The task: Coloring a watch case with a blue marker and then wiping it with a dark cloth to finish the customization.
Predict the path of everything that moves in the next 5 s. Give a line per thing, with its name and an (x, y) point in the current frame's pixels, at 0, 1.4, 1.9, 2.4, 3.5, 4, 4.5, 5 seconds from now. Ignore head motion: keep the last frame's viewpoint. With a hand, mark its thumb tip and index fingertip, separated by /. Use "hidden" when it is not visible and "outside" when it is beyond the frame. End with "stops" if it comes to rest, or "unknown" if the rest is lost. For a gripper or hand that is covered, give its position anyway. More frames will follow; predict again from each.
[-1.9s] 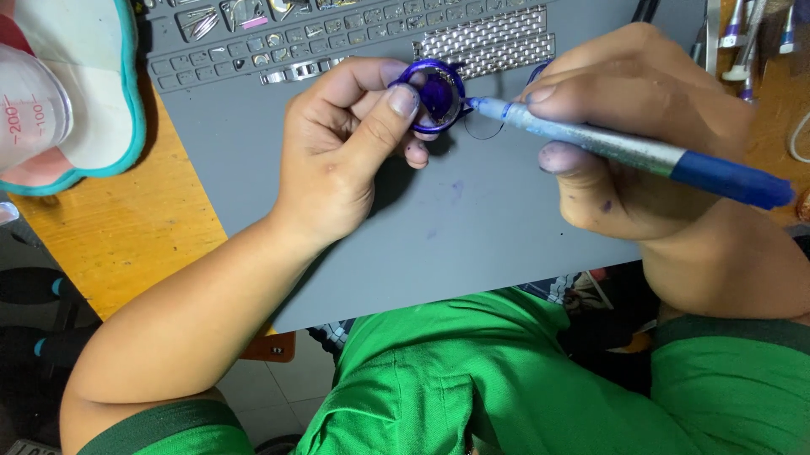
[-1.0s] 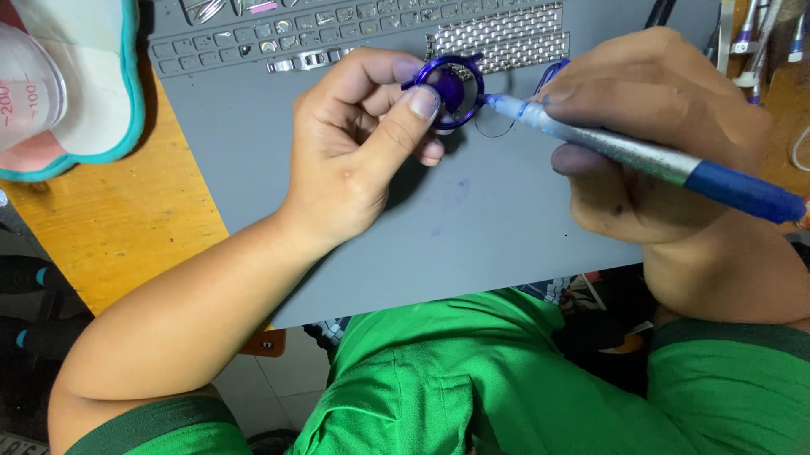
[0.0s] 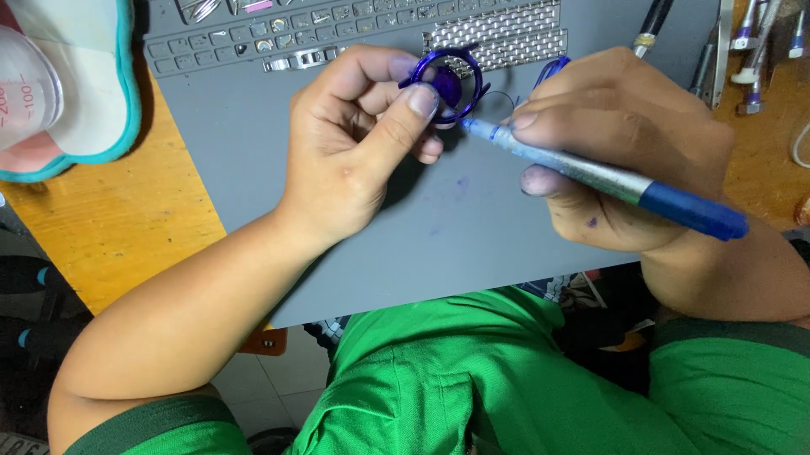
blue and silver marker: (602, 176) (623, 170) (632, 167) (695, 165) (547, 108) (569, 91) (537, 115) (686, 91)
blue-colored watch case: (447, 86) (446, 84) (445, 83) (457, 120) (468, 149) (507, 114) (479, 155) (443, 149)
left hand: (426, 102)/(417, 83) (424, 97)/(421, 81) (422, 93)/(425, 79) (432, 119)/(448, 93) (444, 142)/(471, 126) (465, 186)/(469, 75) (452, 170)/(513, 114) (407, 150)/(500, 119)
right hand: (532, 173)/(525, 131) (546, 164)/(541, 120) (554, 163)/(548, 114) (634, 185)/(619, 121) (464, 234)/(525, 98) (484, 144)/(539, 73) (453, 202)/(506, 119) (598, 153)/(667, 60)

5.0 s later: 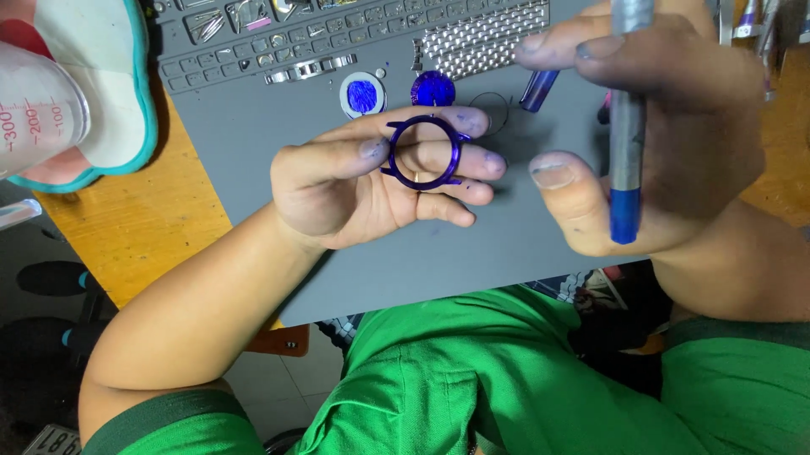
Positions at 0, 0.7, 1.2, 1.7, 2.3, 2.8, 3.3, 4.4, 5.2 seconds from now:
blue and silver marker: (628, 88) (499, 115) (517, 120) (633, 74) (562, 41) (498, 76) (488, 73) (540, 130) (623, 201)
blue-colored watch case: (424, 152) (445, 157) (454, 160) (462, 156) (466, 170) (455, 170) stops
clear round watch glass: (487, 114) (487, 114) (487, 114) (487, 114) (487, 114) (487, 114) (487, 114) (448, 109) (428, 124)
left hand: (382, 155)/(478, 120) (408, 158)/(476, 114) (405, 192)/(491, 115) (481, 209)/(450, 103) (471, 198)/(471, 119) (337, 104)/(346, 67) (327, 97)/(326, 70) (415, 129)/(417, 110) (405, 142)/(422, 143)
right hand: (552, 151)/(608, 60) (441, 205)/(470, 111) (445, 197)/(489, 148) (554, 111)/(630, 37) (526, 65)/(568, 33) (493, 142)/(480, 86) (491, 143)/(469, 87) (476, 171)/(516, 138) (531, 199)/(537, 156)

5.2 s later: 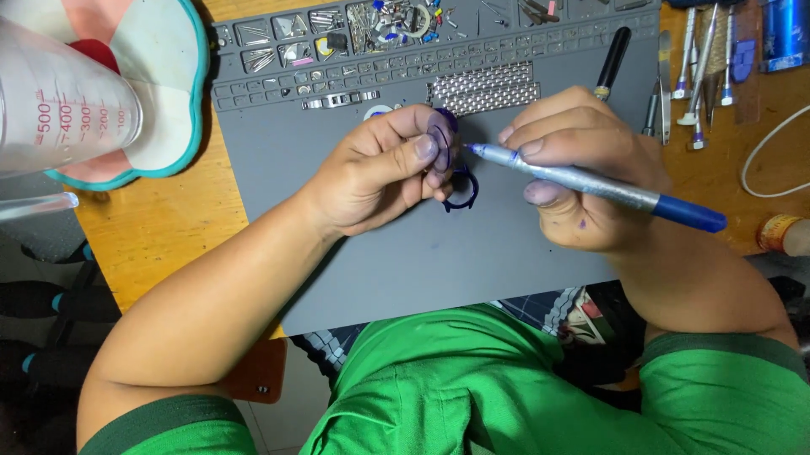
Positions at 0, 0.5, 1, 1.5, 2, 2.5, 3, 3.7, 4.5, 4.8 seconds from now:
blue and silver marker: (595, 185) (574, 187) (570, 196) (561, 204) (555, 208) (553, 211) (566, 208) (572, 207) (579, 206) (580, 207)
right hand: (530, 184)/(533, 155) (506, 178)/(504, 158) (506, 187)/(505, 167) (497, 196)/(495, 172) (493, 203)/(492, 181) (490, 202)/(489, 180) (500, 195)/(502, 174) (505, 191)/(502, 171) (514, 191)/(507, 172) (513, 198)/(506, 178)

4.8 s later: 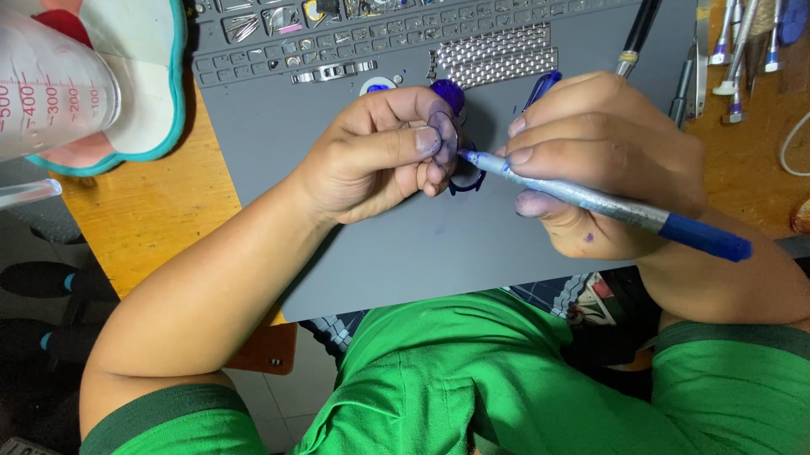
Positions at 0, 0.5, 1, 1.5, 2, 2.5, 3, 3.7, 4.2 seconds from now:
blue and silver marker: (604, 202) (601, 204) (591, 211) (592, 212) (589, 212) (592, 212) (600, 209) (592, 218) (588, 217)
right hand: (525, 190)/(517, 167) (517, 196)/(515, 171) (512, 205)/(509, 177) (507, 204)/(511, 175) (510, 199)/(511, 173) (511, 192)/(512, 170) (520, 188)/(520, 166) (506, 204)/(511, 177) (504, 203)/(509, 176)

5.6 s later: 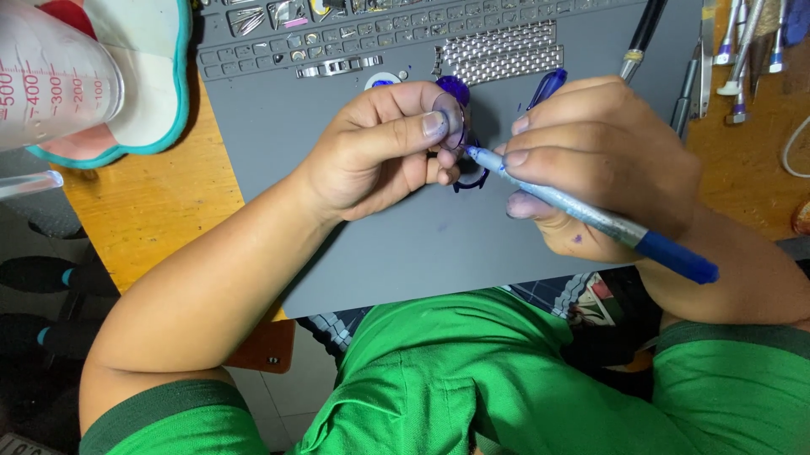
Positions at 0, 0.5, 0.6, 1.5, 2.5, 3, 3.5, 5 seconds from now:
blue and silver marker: (591, 212) (597, 209) (601, 207) (598, 211) (587, 215) (602, 218) (632, 216) (606, 201)
right hand: (510, 198)/(515, 169) (513, 184)/(521, 162) (524, 179)/(526, 157) (522, 185)/(518, 164) (510, 204)/(511, 164) (524, 204)/(523, 165) (547, 202)/(551, 160) (537, 188)/(531, 156)

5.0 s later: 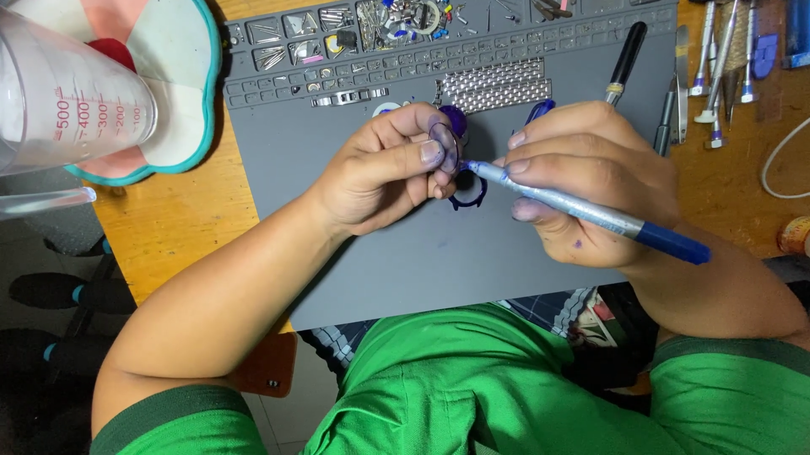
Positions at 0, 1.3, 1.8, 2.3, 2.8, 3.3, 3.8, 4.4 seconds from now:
blue and silver marker: (585, 210) (591, 208) (578, 205) (580, 210) (577, 211) (602, 214) (598, 206) (582, 209)
left hand: (436, 151)/(442, 145) (438, 160)/(437, 149) (437, 154)/(438, 146) (439, 158)/(439, 150) (436, 155)/(441, 149) (440, 158)/(461, 129) (435, 156)/(438, 144) (434, 157)/(441, 146)
right hand: (525, 199)/(519, 172) (524, 199)/(527, 164) (511, 198)/(512, 167) (513, 201)/(510, 165) (509, 204)/(508, 173) (534, 205)/(531, 171) (534, 200)/(529, 165) (520, 204)/(514, 174)

